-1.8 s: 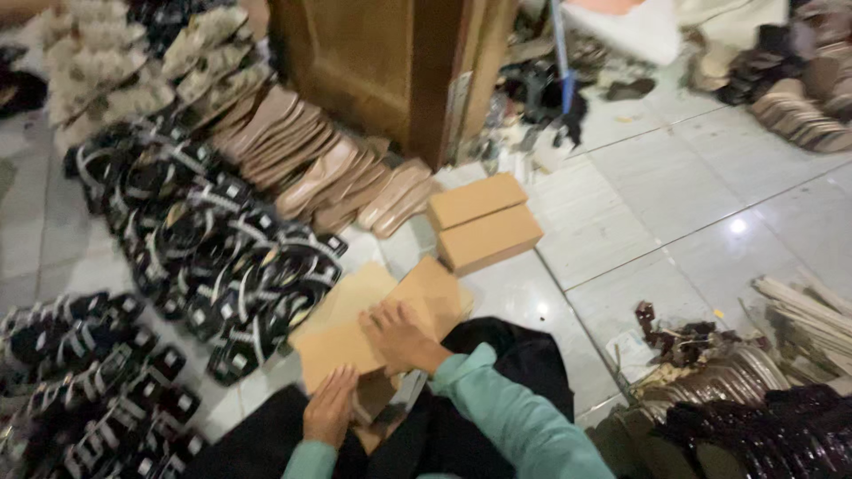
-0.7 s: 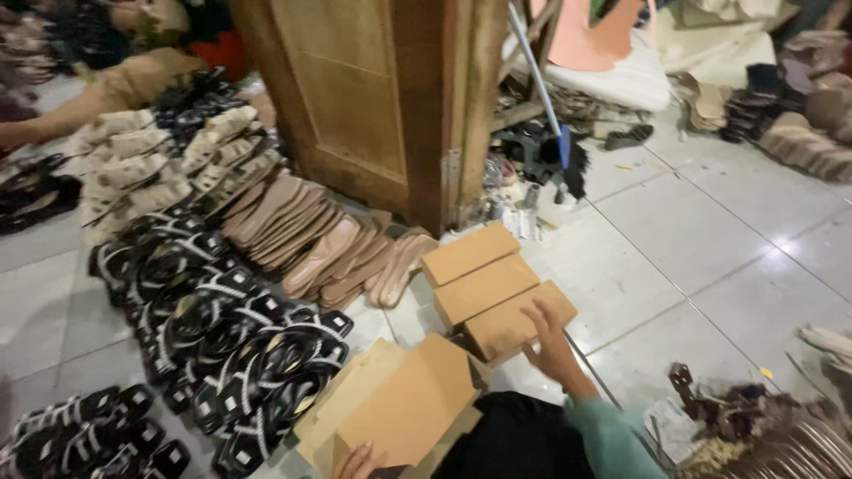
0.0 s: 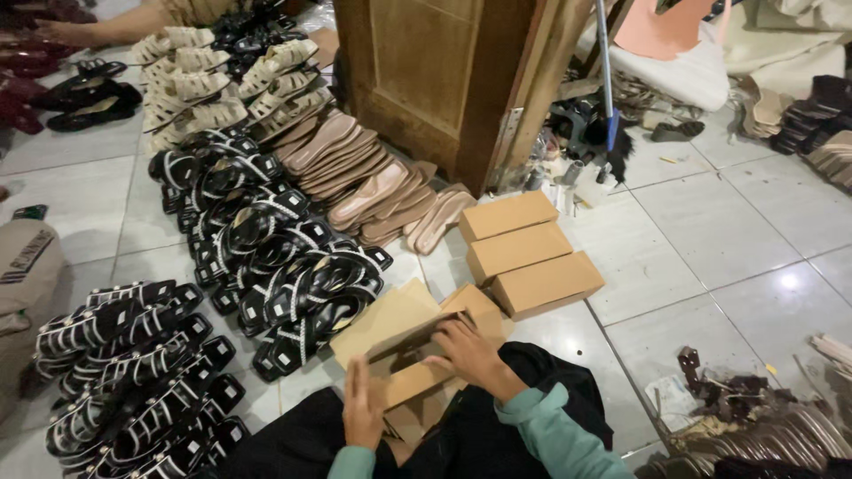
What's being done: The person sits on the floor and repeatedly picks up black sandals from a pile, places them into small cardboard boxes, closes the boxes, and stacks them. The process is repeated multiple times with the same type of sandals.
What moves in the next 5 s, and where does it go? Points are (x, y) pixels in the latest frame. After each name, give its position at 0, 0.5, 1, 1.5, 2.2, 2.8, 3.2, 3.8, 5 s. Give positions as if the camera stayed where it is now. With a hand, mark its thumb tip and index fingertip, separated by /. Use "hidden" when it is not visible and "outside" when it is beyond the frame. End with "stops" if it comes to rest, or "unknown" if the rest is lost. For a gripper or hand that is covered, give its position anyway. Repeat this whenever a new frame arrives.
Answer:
small brown cardboard shoe box: (415, 359) (405, 358) (410, 363) (421, 363) (399, 332) stops
black sandal with white-edged straps: hidden hidden hidden outside outside outside (265, 459) (404, 341) (393, 330)
black sandal with white-edged straps: hidden hidden hidden outside outside outside (390, 394) (516, 322) (403, 341)
left hand: (376, 386)/(366, 357) (380, 385)/(386, 369) (381, 376)/(369, 354) (384, 371)/(371, 361) (301, 425)/(292, 416) outside outside/(299, 450) (372, 367)/(357, 335) (371, 372)/(365, 350)
right hand: (427, 361)/(436, 338) (433, 350)/(436, 331) (450, 369)/(445, 353) (444, 351)/(439, 336) (441, 372)/(435, 348) (349, 471)/(341, 453) (441, 367)/(427, 368) (567, 315)/(554, 315) (464, 355)/(446, 334)

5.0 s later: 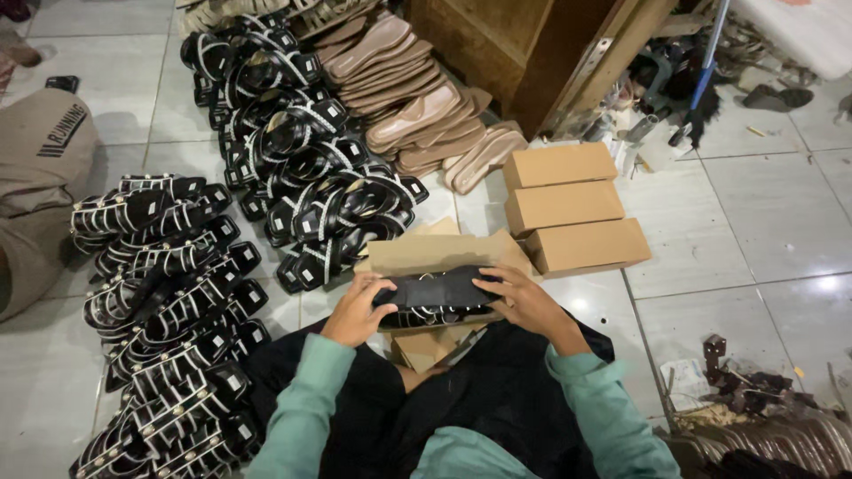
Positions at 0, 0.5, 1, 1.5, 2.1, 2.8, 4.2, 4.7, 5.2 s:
small brown cardboard shoe box: (433, 277) (440, 285) (439, 292) (442, 292) (433, 292) (439, 297) (628, 278) (612, 276) (621, 262)
black sandal with white-edged straps: (429, 315) (429, 315) (447, 277) (447, 285) (439, 309) hidden hidden hidden hidden
black sandal with white-edged straps: (434, 290) (443, 300) (445, 305) (446, 304) (436, 311) hidden hidden hidden hidden
left hand: (394, 312)/(392, 289) (400, 320)/(398, 302) (394, 334)/(398, 306) (409, 331)/(404, 304) (409, 325)/(375, 284) (417, 331)/(422, 317) (460, 296)/(450, 277) (539, 210)/(520, 194) (549, 227)/(525, 197)
right hand: (492, 310)/(477, 286) (492, 310)/(479, 292) (495, 314)/(482, 283) (484, 308)/(479, 281) (417, 267)/(409, 222) (473, 322)/(440, 302) (651, 293)/(636, 250) (641, 290)/(626, 252) (587, 299)/(620, 247)

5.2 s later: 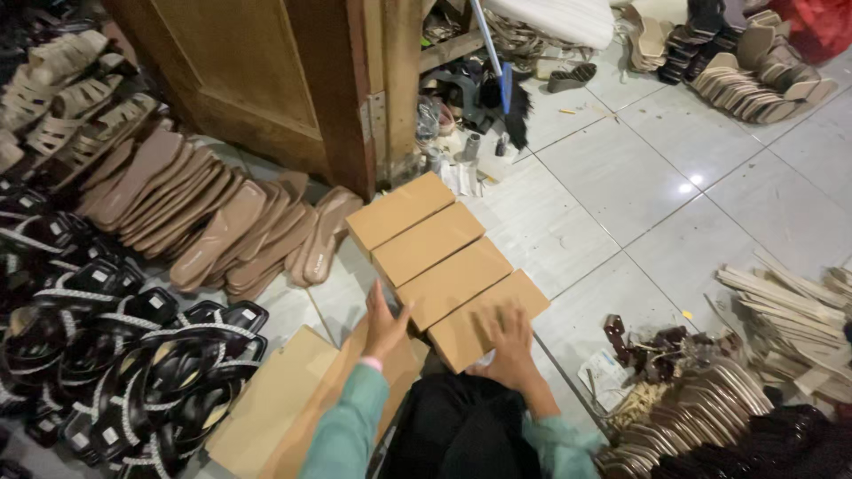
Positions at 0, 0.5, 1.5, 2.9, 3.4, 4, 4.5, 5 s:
small brown cardboard shoe box: (487, 321) (483, 310) (461, 318) stops
small brown cardboard shoe box: (339, 392) (350, 414) outside outside outside outside (232, 466) outside
left hand: (411, 302)/(376, 279) outside/(365, 460) outside outside outside outside outside outside
right hand: (472, 372)/(481, 305) (450, 369)/(464, 303) (335, 470)/(326, 455) outside/(334, 463) (321, 452)/(321, 412) outside/(329, 461) (315, 450)/(315, 431) outside

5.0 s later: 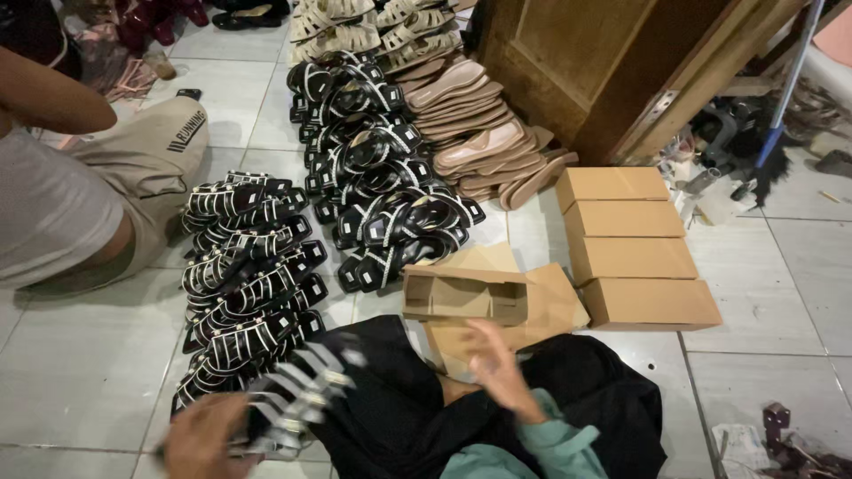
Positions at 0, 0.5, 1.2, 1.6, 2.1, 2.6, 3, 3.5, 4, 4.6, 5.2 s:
small brown cardboard shoe box: (465, 297) (465, 297) (465, 297) (448, 293) (455, 290) (455, 290) (451, 283) (453, 288) (468, 311) stops
black sandal with white-edged straps: (306, 383) (430, 343) (463, 300) (457, 299) (450, 293) (450, 293) hidden hidden hidden hidden hidden
black sandal with white-edged straps: (260, 423) (481, 355) (545, 368) (525, 374) (472, 308) (460, 276) (462, 281) (466, 286) (472, 315) (469, 309) (474, 317)
left hand: (262, 445)/(245, 393) (410, 363)/(398, 302) (420, 309)/(423, 285) (406, 307)/(407, 301) (434, 338)/(439, 316) (429, 301)/(430, 287) (424, 310)/(424, 288) (416, 311)/(416, 296) (409, 329)/(419, 310) (413, 332)/(415, 317) (422, 330)/(416, 321)
right hand: (471, 362)/(470, 329) (514, 335)/(502, 334) (608, 368)/(590, 362) (581, 359)/(559, 353) (524, 319)/(507, 306) (512, 291)/(496, 277) (512, 294)/(489, 280) (503, 298)/(490, 289) (528, 324)/(516, 305) (524, 333)/(515, 302) (518, 332)/(513, 300)

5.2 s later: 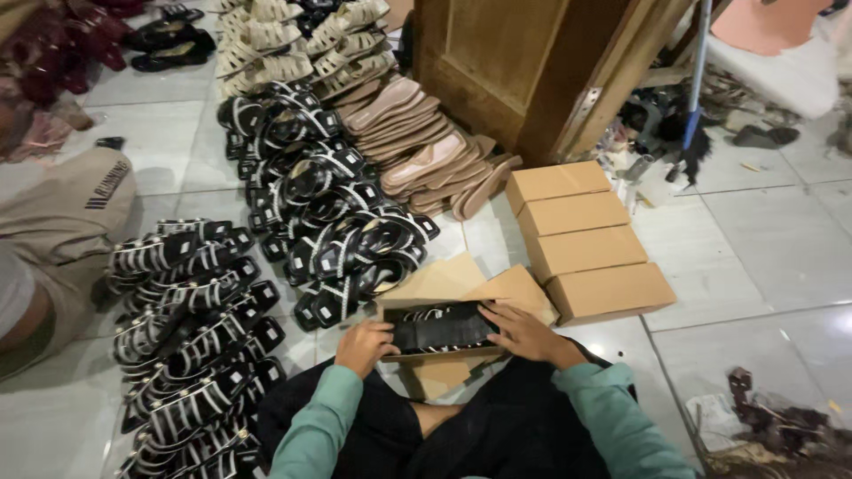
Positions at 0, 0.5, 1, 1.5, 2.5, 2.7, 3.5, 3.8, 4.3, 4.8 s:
small brown cardboard shoe box: (439, 327) (432, 330) (440, 327) (439, 328) (437, 321) (437, 323) (441, 322) (438, 324) (543, 201) (539, 172)
small brown cardboard shoe box: (503, 298) (503, 298) (503, 298) (503, 298) (503, 298) (503, 298) (503, 298) (503, 298) (503, 298) (493, 278)
left hand: (393, 351)/(385, 342) (385, 349)/(390, 321) (399, 348)/(394, 328) (400, 350)/(388, 317) (395, 347)/(371, 312) (399, 350)/(397, 322) (411, 362)/(424, 343) (410, 366)/(423, 346) (458, 351)/(459, 331) (448, 337)/(429, 307)
right hand: (488, 338)/(479, 307) (486, 337)/(477, 308) (478, 336)/(477, 312) (478, 333)/(491, 304) (462, 349)/(433, 328) (461, 350)/(434, 327) (477, 350)/(447, 330) (444, 361)/(432, 312) (553, 203)/(539, 173) (543, 292)/(555, 260)

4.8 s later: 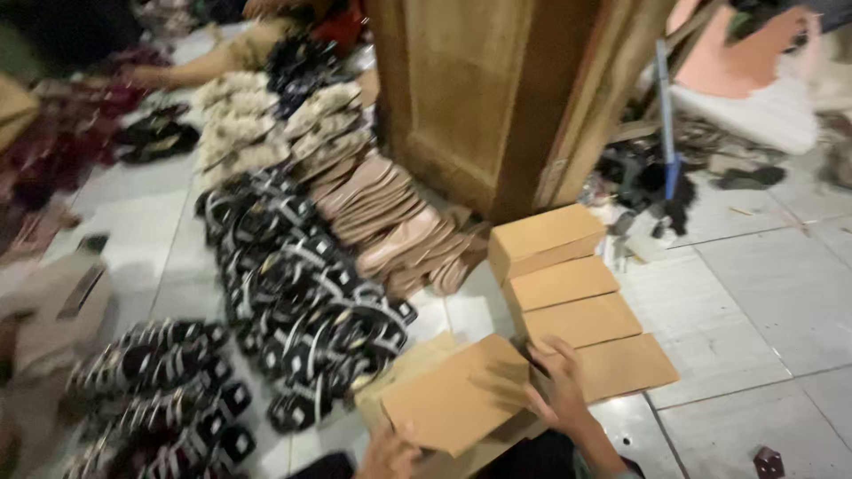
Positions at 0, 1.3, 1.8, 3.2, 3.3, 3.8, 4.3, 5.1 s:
small brown cardboard shoe box: (455, 394) (427, 430) (448, 414) (436, 367) stops
black sandal with white-edged straps: hidden outside outside outside outside outside (403, 473) (426, 420)
black sandal with white-edged straps: hidden outside outside outside outside outside outside (441, 469)
left hand: (427, 433)/(406, 397) (402, 437)/(403, 413) (416, 423)/(405, 408) outside outside outside (355, 464)/(364, 441) (403, 469)/(414, 433)
right hand: (524, 382)/(534, 347) (479, 436)/(473, 412) (478, 412)/(489, 372) outside/(385, 462) outside outside (570, 471)/(548, 441) (523, 448)/(497, 430)

